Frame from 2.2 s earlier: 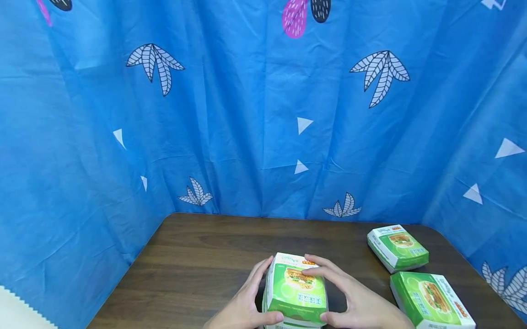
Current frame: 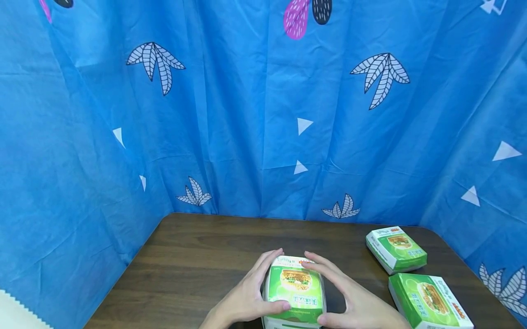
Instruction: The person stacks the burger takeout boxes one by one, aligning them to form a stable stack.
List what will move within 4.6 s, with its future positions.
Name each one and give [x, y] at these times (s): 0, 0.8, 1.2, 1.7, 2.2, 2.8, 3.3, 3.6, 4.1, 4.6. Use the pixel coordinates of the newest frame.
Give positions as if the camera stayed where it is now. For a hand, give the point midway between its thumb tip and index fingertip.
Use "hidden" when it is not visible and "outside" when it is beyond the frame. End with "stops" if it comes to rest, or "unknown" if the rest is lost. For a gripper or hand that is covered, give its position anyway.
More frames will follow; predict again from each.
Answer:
right hand: [312, 288] [328, 271] [337, 264] [350, 256] [365, 252] [383, 248] [395, 249] [401, 249] [414, 255] [415, 260]

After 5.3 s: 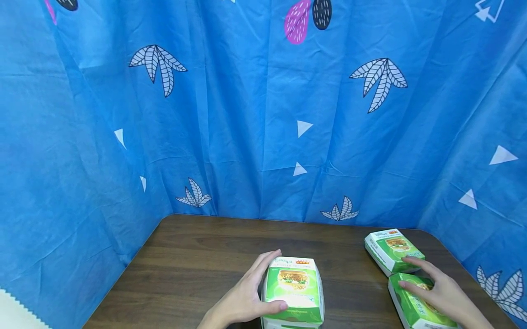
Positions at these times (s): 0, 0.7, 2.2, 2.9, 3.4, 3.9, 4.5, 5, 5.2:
green and white burger box: [427, 302] [423, 296] [416, 296] [415, 299] [415, 300] [407, 300] stops
right hand: [406, 272] [399, 272] [392, 274] [395, 277] [402, 283] [396, 287] stops

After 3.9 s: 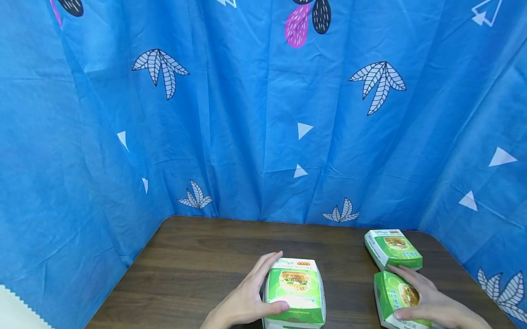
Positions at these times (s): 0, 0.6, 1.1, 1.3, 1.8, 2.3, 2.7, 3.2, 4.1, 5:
green and white burger box: [408, 301] [405, 298] [404, 299] [404, 298] [402, 294] [400, 286] [398, 275] [391, 267] [376, 263] [355, 271]
right hand: [396, 289] [397, 288] [395, 289] [394, 288] [392, 282] [391, 273] [391, 264] [386, 255] [369, 253] [345, 264]

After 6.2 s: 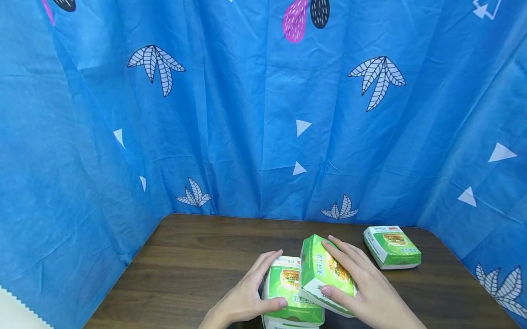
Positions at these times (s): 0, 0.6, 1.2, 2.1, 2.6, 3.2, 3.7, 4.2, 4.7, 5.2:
green and white burger box: [333, 273] [326, 272] [318, 273] [303, 271] [299, 270] [301, 270] [300, 266] stops
left hand: [283, 278] [283, 279] [282, 276] [280, 277] [275, 271] [272, 249] [287, 254] [289, 258] stops
right hand: [323, 266] [314, 268] [302, 268] [284, 269] [282, 269] [282, 268] [284, 265] [286, 262] [306, 244] [347, 216]

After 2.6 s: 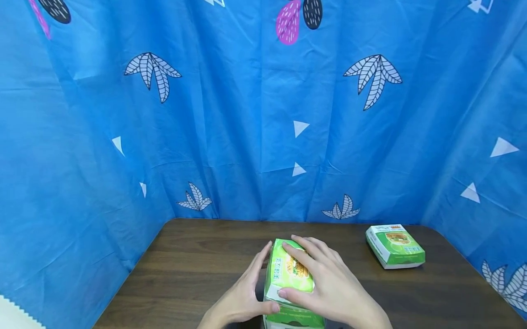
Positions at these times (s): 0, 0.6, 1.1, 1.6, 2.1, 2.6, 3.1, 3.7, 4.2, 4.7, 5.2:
left hand: [275, 274] [271, 252] [286, 256] [288, 260] [284, 259] [284, 261] [281, 258] stops
right hand: [281, 271] [281, 271] [283, 268] [284, 264] [305, 246] [345, 217] [372, 209] [394, 211] [398, 219] [399, 230] [402, 239]

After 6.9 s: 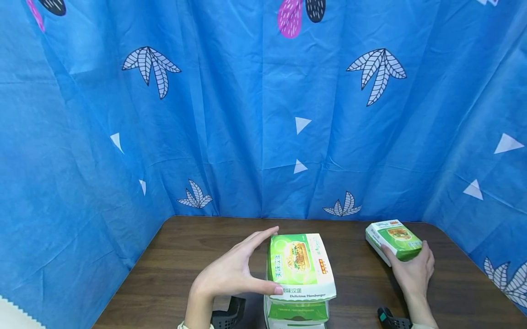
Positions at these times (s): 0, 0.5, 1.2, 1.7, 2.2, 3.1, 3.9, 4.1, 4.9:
green and white burger box: [394, 241] [393, 236] [392, 225] [391, 216] [386, 209] [366, 205] [346, 212] [337, 217] [308, 237]
right hand: [411, 246] [410, 241] [410, 230] [409, 223] [406, 214] [388, 210] [367, 218] [357, 222] [326, 242]

